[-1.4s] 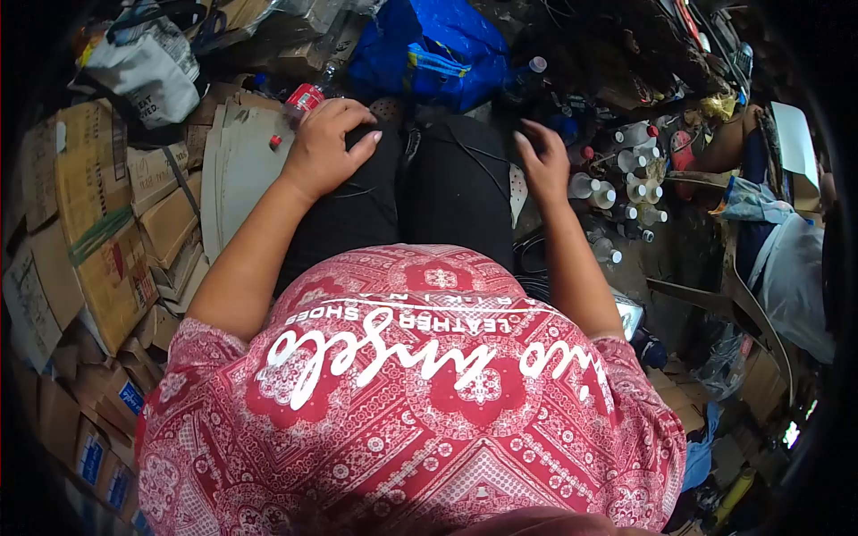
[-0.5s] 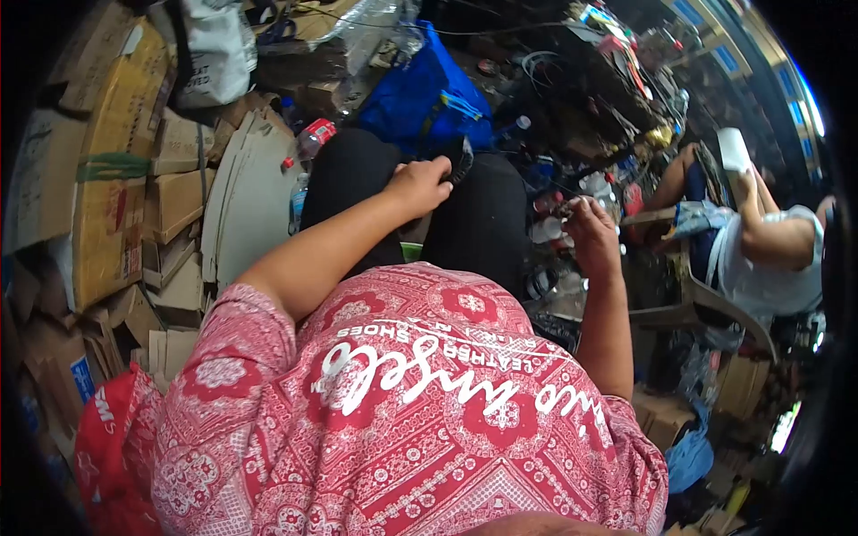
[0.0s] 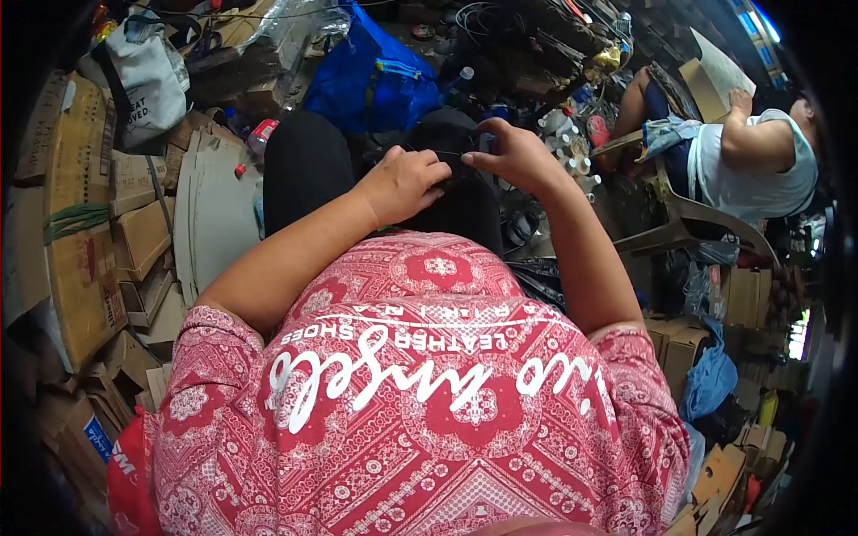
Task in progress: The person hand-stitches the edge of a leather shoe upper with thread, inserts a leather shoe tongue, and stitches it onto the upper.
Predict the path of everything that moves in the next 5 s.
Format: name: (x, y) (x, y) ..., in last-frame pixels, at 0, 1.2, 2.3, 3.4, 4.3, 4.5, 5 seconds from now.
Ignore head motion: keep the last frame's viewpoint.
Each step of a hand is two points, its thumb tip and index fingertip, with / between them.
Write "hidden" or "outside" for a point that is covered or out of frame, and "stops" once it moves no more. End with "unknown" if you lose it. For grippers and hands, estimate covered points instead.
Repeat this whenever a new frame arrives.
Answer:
black leather shoe upper: (449, 167) (424, 160) (424, 165) (419, 163) (419, 165) (421, 164) (428, 165)
black stitching thread: (463, 138) (435, 137) hidden (434, 141) stops
metal sewing needle: (452, 154) (433, 149) hidden (425, 148) stops
left hand: (435, 195)/(443, 176) (412, 145)/(417, 130) (426, 143)/(430, 142) (406, 147)/(410, 145) (402, 153)/(411, 147) (412, 155)/(418, 147) (424, 151)/(426, 141)
right hand: (468, 163)/(485, 131) (442, 138)/(445, 147) (442, 139)/(436, 144) (455, 159)/(446, 146) (460, 162)/(447, 150) (456, 161)/(445, 150) (446, 157)/(446, 151)

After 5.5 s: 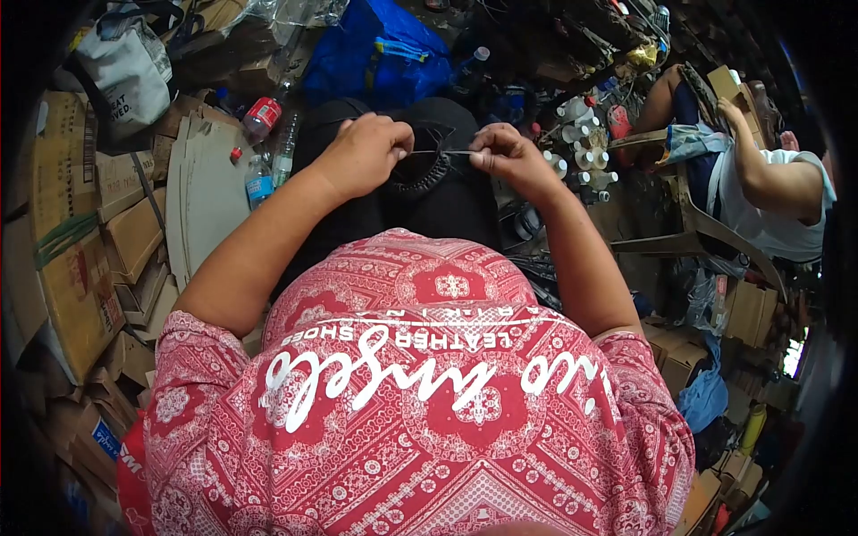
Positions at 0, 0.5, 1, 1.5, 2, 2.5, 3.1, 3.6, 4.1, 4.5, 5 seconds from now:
black leather shoe upper: (422, 163) (448, 174) (430, 172) (413, 152) (409, 141) (407, 161) (407, 161) (407, 161) (407, 161) (413, 169) (419, 172)
black stitching thread: (438, 138) (485, 147) (443, 146) (460, 135) (368, 113) (373, 117) (389, 151) (447, 152) (464, 151) (455, 153) hidden
metal sewing needle: (421, 151) (415, 150) (409, 150) (402, 149) (402, 157) (315, 119) hidden hidden hidden hidden hidden
metal sewing needle: (460, 153) (486, 167) hidden hidden hidden hidden hidden hidden hidden (451, 143) (449, 155)
left hand: (399, 151)/(401, 146) (445, 157)/(445, 156) (410, 163)/(420, 159) (374, 142)/(375, 138) (384, 155)/(386, 151) (278, 115)/(290, 120) (153, 207)/(152, 201) (400, 154)/(402, 147) (355, 122)/(360, 94) (430, 149)/(429, 139) (436, 150)/(446, 145)
right hand: (471, 161)/(477, 156) (518, 135)/(523, 129) (473, 167)/(461, 162) (621, 89)/(606, 86) (427, 140)/(440, 137) (457, 113)/(448, 115) (681, 169)/(682, 168) (465, 156)/(461, 154) (516, 139)/(501, 123) (469, 142)/(460, 133) (465, 166)/(460, 155)

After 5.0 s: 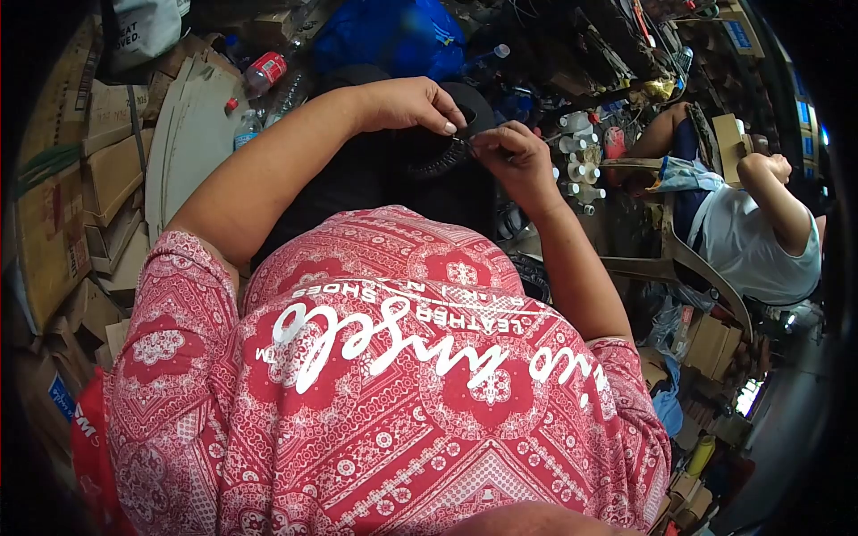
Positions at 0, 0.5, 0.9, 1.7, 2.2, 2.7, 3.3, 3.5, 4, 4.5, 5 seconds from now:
black stitching thread: hidden hidden hidden hidden (360, 131) (315, 126) (390, 139) (417, 145) (482, 164) hidden hidden
left hand: (452, 133)/(461, 130) (447, 141)/(467, 142) (448, 135)/(463, 130) (403, 46)/(412, 71) (293, 65)/(302, 37) (415, 185)/(422, 165) (468, 143)/(461, 132) (473, 144)/(467, 136) (458, 133)/(466, 130) stops
right hand: (477, 154)/(474, 142) (492, 159)/(475, 151) (469, 155)/(461, 145) (546, 90)/(538, 124) (541, 176)/(543, 145) (449, 144)/(458, 126) (485, 172)/(494, 184) (491, 175)/(496, 189) (509, 165)/(500, 154) (495, 167)/(485, 151) (492, 176)/(484, 157)

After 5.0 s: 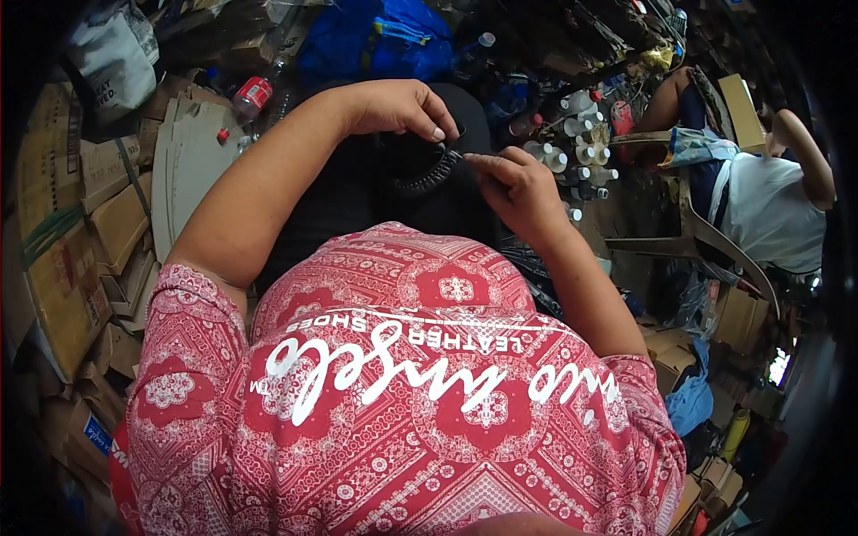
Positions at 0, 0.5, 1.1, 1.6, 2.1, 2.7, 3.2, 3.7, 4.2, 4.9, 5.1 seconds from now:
black stitching thread: hidden hidden (467, 170) (458, 153) (449, 136) (451, 137) (446, 135) (451, 135) (475, 172) (485, 132) (454, 129)
metal sewing needle: (459, 155) (456, 149) (455, 151) (443, 145) (437, 143) (442, 148) hidden hidden hidden hidden hidden
metal sewing needle: hidden hidden hidden hidden (453, 149) hidden hidden (457, 149) (477, 150) (477, 150) hidden
left hand: (443, 142)/(454, 140) (449, 145)/(458, 142) (440, 147)/(456, 140) (390, 140)/(423, 125) (410, 139)/(429, 132) (422, 140)/(437, 138) (420, 151)/(431, 137) (423, 140)/(423, 132) (429, 145)/(430, 138) stops
right hand: (483, 181)/(472, 162) (486, 161)/(471, 152) (478, 164)/(463, 151) (474, 172)/(462, 157) (482, 155)/(463, 149) (483, 162)/(460, 149) (465, 162)/(456, 144) (466, 152)/(470, 149) (517, 172)/(517, 169) (517, 110)/(522, 102) (476, 154)/(476, 145)

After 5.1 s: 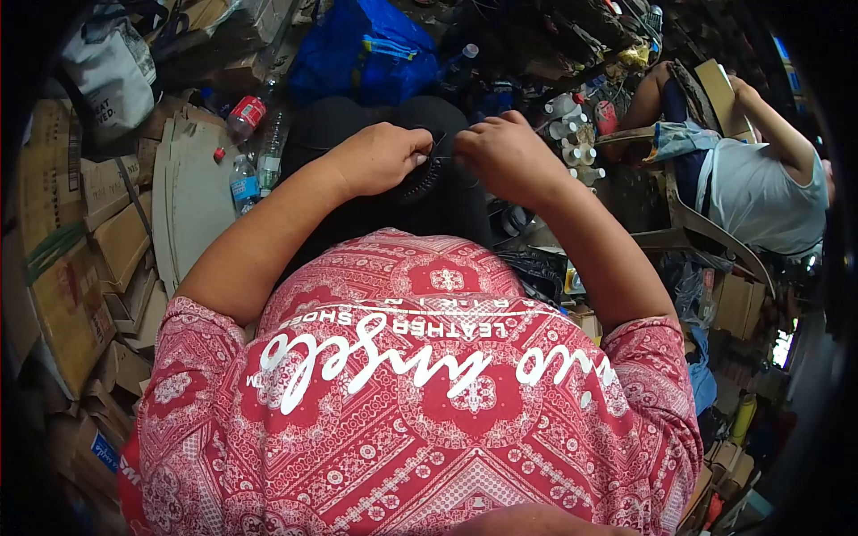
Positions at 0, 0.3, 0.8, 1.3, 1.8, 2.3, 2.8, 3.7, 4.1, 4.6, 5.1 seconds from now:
black leather shoe upper: (421, 174) (399, 167) (399, 167) (399, 167) (401, 164) (407, 169) (408, 171) (410, 168) stops
black stitching thread: (442, 139) (430, 159) (435, 146) (441, 153) hidden hidden hidden hidden (391, 143) (390, 141) (456, 148)
metal sewing needle: hidden hidden hidden hidden (449, 137) (437, 154) (439, 157) hidden hidden hidden hidden
left hand: (420, 159)/(418, 153) (378, 166)/(386, 162) (369, 116)/(394, 122) (86, 196)/(86, 189) (423, 139)/(430, 115) (426, 148)/(420, 138) (418, 158)/(442, 152) (406, 142)/(412, 116) (298, 134)/(289, 149) (269, 74)/(278, 107) (215, 118)/(223, 100)
right hand: (464, 162)/(464, 154) (466, 163)/(460, 160) (509, 61)/(478, 77) (643, 215)/(643, 209) (470, 149)/(461, 133) (452, 156)/(441, 145) (465, 171)/(452, 163) (459, 166)/(460, 163) (607, 163)/(593, 161) (540, 202)/(535, 210) (544, 119)/(545, 94)

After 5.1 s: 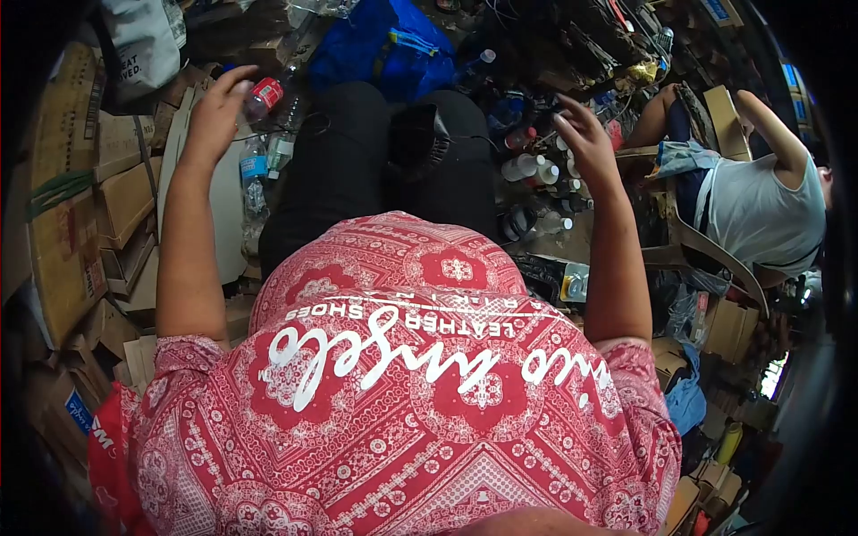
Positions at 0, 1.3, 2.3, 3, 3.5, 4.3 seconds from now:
black leather shoe upper: (418, 142) (441, 137) (440, 152) (433, 141) stops
metal sewing needle: hidden hidden (474, 165) (467, 143) stops
left hand: (244, 81)/(253, 67) (412, 179)/(418, 153) (465, 146)/(462, 134) (447, 131)/(462, 132) (440, 131)/(463, 132) (452, 133)/(464, 135)
right hand: (554, 118)/(557, 96) (459, 133)/(473, 139) (483, 174)/(498, 187) (496, 164)/(480, 147) (495, 155)/(478, 144) (487, 158)/(475, 146)

